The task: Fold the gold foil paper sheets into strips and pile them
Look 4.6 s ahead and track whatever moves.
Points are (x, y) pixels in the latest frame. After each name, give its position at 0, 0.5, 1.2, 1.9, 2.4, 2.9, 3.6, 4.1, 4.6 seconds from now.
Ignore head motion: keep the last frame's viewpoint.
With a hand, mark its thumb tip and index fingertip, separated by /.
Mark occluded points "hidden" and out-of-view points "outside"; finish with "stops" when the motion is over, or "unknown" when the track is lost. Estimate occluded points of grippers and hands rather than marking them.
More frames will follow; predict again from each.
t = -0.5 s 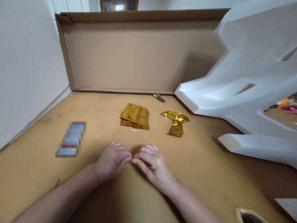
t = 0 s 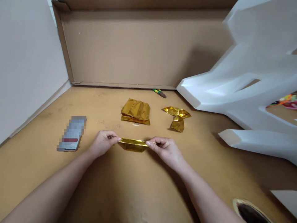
folded gold foil paper: (133, 145) (131, 144) (131, 143) (131, 147) (130, 141) (133, 139) (134, 129) (134, 132) (132, 133)
left hand: (120, 138)/(118, 142) (118, 134)/(115, 138) (118, 132)/(114, 137) (131, 143)/(125, 141) (124, 134)/(122, 136) (124, 137)/(123, 136) (123, 124)/(127, 123) (123, 129)/(125, 131) (122, 129)/(126, 131)
right hand: (143, 140)/(147, 147) (144, 143)/(151, 151) (143, 141)/(151, 151) (134, 148)/(133, 148) (142, 142)/(142, 150) (146, 140)/(141, 139) (143, 131)/(140, 127) (144, 131)/(140, 131) (142, 132)/(137, 133)

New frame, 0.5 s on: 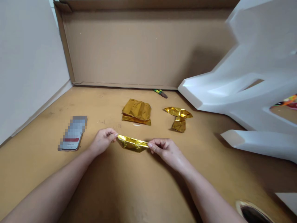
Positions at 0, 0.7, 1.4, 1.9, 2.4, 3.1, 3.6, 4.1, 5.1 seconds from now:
folded gold foil paper: (132, 144) (132, 143) (131, 147) (131, 141) (133, 139) (135, 129) (134, 132) (133, 133) (133, 136)
left hand: (119, 133)/(116, 138) (119, 132)/(115, 137) (131, 142)/(126, 141) (124, 134)/(123, 136) (124, 137)/(123, 136) (123, 124)/(128, 123) (123, 129)/(126, 131) (123, 129)/(126, 130) (125, 132)/(124, 135)
right hand: (145, 143)/(152, 152) (144, 141)/(152, 151) (135, 148)/(134, 148) (143, 142)/(143, 150) (147, 140)/(142, 139) (144, 131)/(141, 127) (145, 131)/(141, 131) (143, 132)/(138, 133) (142, 133)/(140, 139)

